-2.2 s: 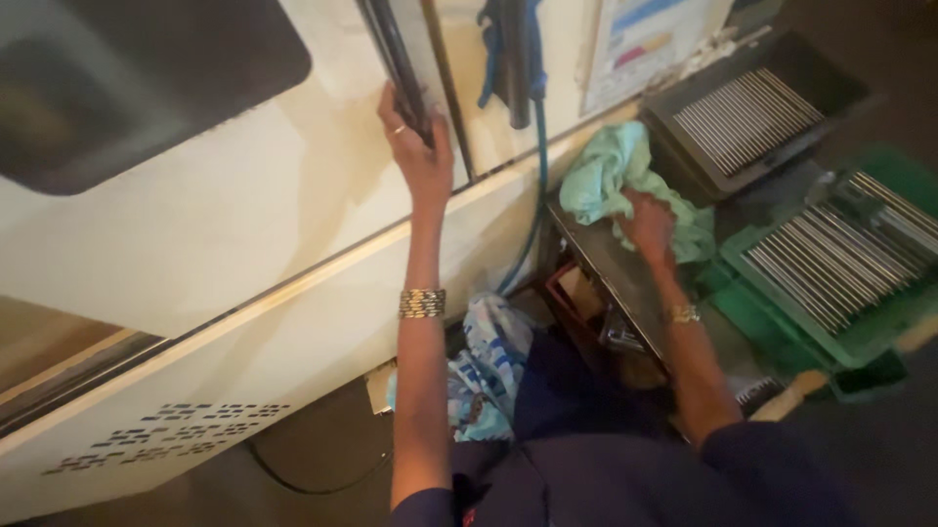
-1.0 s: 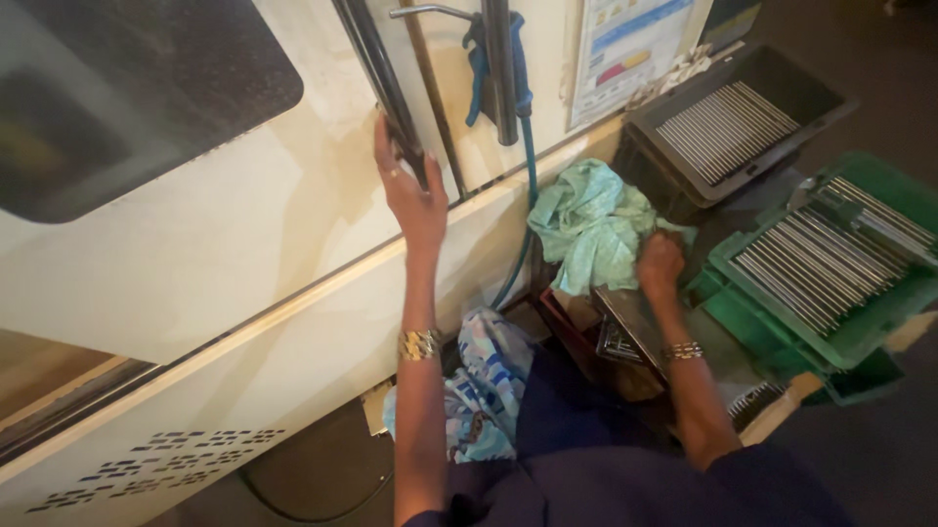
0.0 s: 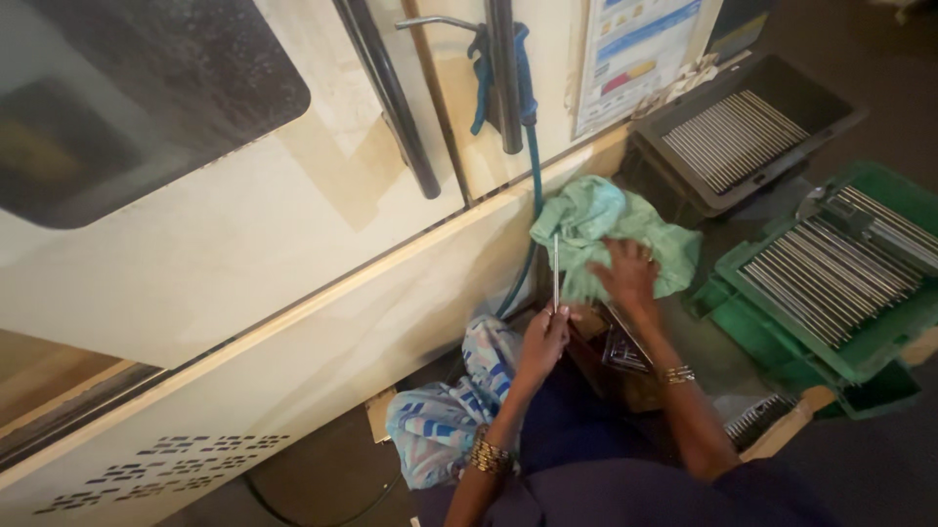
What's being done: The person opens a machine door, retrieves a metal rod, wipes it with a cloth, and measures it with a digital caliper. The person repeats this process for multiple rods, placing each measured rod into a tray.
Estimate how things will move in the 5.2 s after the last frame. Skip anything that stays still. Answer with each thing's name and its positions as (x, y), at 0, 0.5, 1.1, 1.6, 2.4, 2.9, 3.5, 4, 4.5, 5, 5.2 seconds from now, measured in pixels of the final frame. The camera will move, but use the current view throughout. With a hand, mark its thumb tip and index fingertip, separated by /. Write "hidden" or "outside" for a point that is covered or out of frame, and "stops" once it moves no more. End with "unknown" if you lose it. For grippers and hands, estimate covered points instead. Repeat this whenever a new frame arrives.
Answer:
light green cloth: (613, 231) (559, 287) (625, 241) (607, 253) (645, 163) (621, 219) stops
thin metal rod: (555, 274) hidden hidden hidden (579, 283) (572, 286) (546, 300) (533, 296) (555, 294) (581, 292) (578, 291)
green digital caliper: (859, 221) (859, 221) (859, 221) (859, 221) (859, 221) (859, 221) (859, 221) (859, 218) (857, 195) (634, 252) (629, 255)
left hand: (563, 308)/(575, 319) (588, 327)/(583, 310) (592, 322)/(600, 342) (609, 295)/(593, 307) (570, 324)/(561, 341) (560, 319)/(561, 337) (566, 327)/(571, 320) (532, 300)/(559, 302) (573, 282)/(595, 307) (572, 295)/(591, 311) (570, 299)/(588, 309)
right hand: (586, 253)/(605, 225) (571, 294)/(563, 288) (637, 228)/(628, 217) (611, 252)/(609, 237) (635, 178)/(670, 145) (573, 268)/(550, 258) (558, 314)/(543, 292) (846, 215)/(899, 210) (832, 220)/(862, 215) (637, 274)/(637, 229) (633, 286)/(630, 231)

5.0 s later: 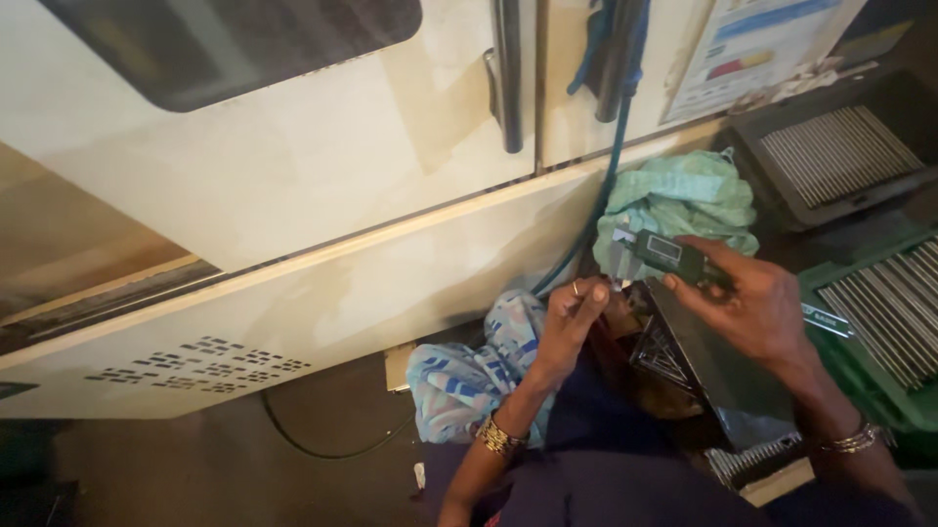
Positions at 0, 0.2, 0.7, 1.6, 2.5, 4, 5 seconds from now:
thin metal rod: (611, 290) (608, 288) (588, 302) (578, 308) (553, 249) (537, 236) (536, 231)
green digital caliper: (677, 258) (672, 260) (654, 276) (642, 283) (621, 292) (605, 307) (602, 304)
left hand: (603, 290)/(617, 310) (600, 293)/(615, 307) (588, 309)/(590, 296) (576, 316)/(584, 298) (534, 255)/(570, 251) (532, 216)/(549, 196) (533, 210)/(553, 189)
right hand: (674, 282)/(684, 237) (667, 294)/(676, 238) (650, 315)/(664, 251) (639, 327)/(653, 263) (623, 319)/(629, 270) (614, 328)/(611, 287) (613, 323)/(604, 284)

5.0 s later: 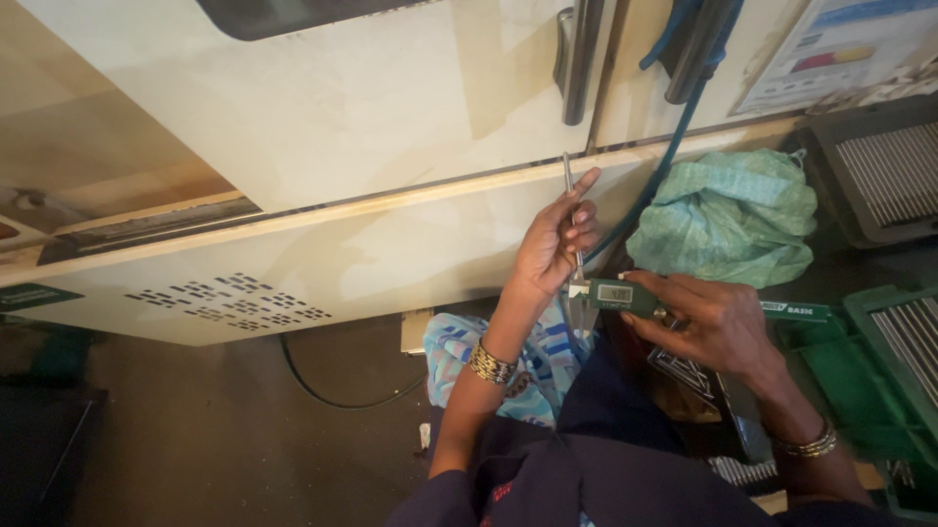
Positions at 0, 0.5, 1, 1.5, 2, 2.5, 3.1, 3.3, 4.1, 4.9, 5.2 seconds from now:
right hand: (637, 319)/(634, 278) (630, 316)/(651, 267) (633, 320)/(647, 277) (632, 318)/(643, 275) (628, 317)/(638, 271) (630, 318)/(640, 274) (629, 317)/(640, 274) (630, 316)/(640, 272) (629, 318)/(638, 279) stops

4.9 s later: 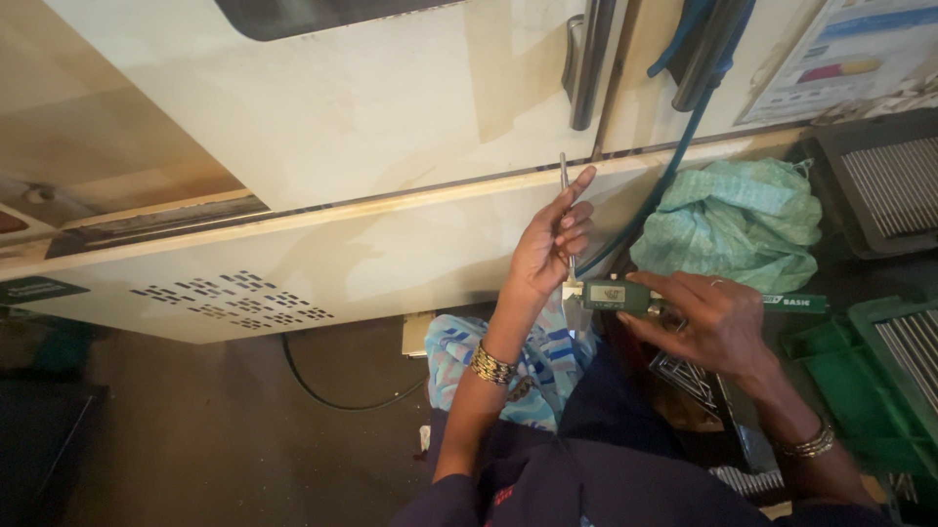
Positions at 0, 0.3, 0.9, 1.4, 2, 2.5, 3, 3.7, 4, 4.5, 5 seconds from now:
thin metal rod: (567, 215) (567, 215) (545, 203) (566, 211) (586, 184) (520, 142) outside outside outside outside outside
green digital caliper: (621, 296) (622, 296) (643, 315) (635, 287) (693, 273) outside outside outside outside outside hidden
sliding machine door with window: (396, 81) (396, 81) (396, 81) (396, 81) (396, 81) (396, 81) (396, 81) outside outside outside outside
left hand: (569, 192)/(593, 172) (569, 192)/(593, 172) (547, 187)/(568, 165) (566, 198)/(586, 186) (586, 162)/(610, 142) (532, 109)/(536, 150) outside outside outside outside outside
right hand: (630, 319)/(638, 280) (630, 317)/(636, 281) (647, 331)/(650, 293) (641, 316)/(650, 267) (697, 301)/(713, 247) outside outside outside outside outside (618, 173)/(623, 150)

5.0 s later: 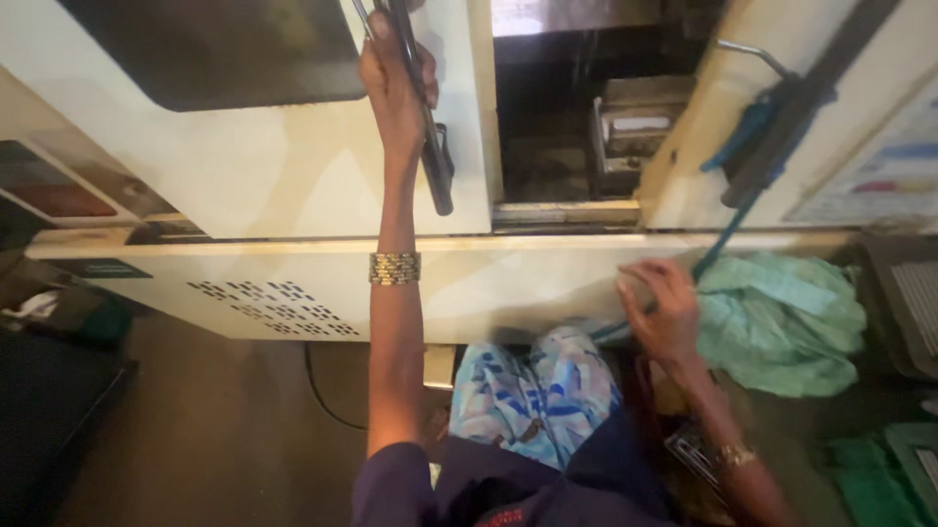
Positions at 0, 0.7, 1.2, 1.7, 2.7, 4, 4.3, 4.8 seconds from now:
thin metal rod: (366, 26) (283, 61) (280, 73) (274, 70) (276, 72) (274, 65) (274, 64) (280, 71)
sliding machine door with window: (300, 117) (224, 93) (219, 97) (215, 93) (216, 96) (215, 100) stops
left hand: (372, 26)/(414, 39) (287, 37)/(331, 41) (286, 47)/(322, 50) (281, 47)/(319, 46) (283, 48)/(317, 47) (278, 42)/(316, 44) (280, 39)/(317, 42) (284, 46)/(316, 47)
right hand: (625, 283)/(631, 268) outside outside outside outside outside outside (435, 45)/(429, 35)

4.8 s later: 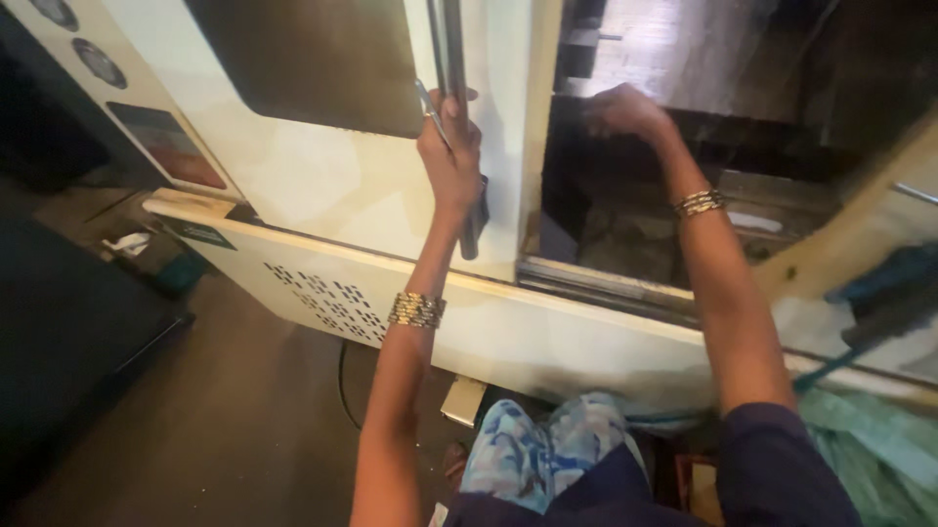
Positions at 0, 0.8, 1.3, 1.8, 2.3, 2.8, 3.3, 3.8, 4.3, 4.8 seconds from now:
light green cloth: (872, 451) (872, 451) (872, 451) (874, 489) (872, 483) (877, 498) (885, 506) (764, 496) (649, 488) (649, 492)
thin metal rod: (434, 120) (477, 163) (608, 216) (734, 236) (786, 257) (696, 379) (641, 453) (700, 441) hidden hidden
sliding machine door with window: (352, 124) (396, 147) (487, 165) (583, 185) (620, 189) (605, 194) stops
left hand: (448, 100)/(471, 103) (474, 148)/(521, 167) (605, 179)/(648, 192) (756, 218)/(793, 214) (818, 240)/(834, 217) (682, 319)/(696, 297) (643, 401)/(660, 401) (700, 437)/(719, 408) (685, 466)/(695, 435) (679, 468)/(693, 438)
right hand: (572, 113)/(567, 101) outside outside (823, 437)/(889, 419) (872, 437)/(898, 430) (831, 496)/(894, 482) (832, 519)/(881, 504) (785, 497)/(810, 471) (679, 482)/(672, 459) (671, 483)/(666, 474)

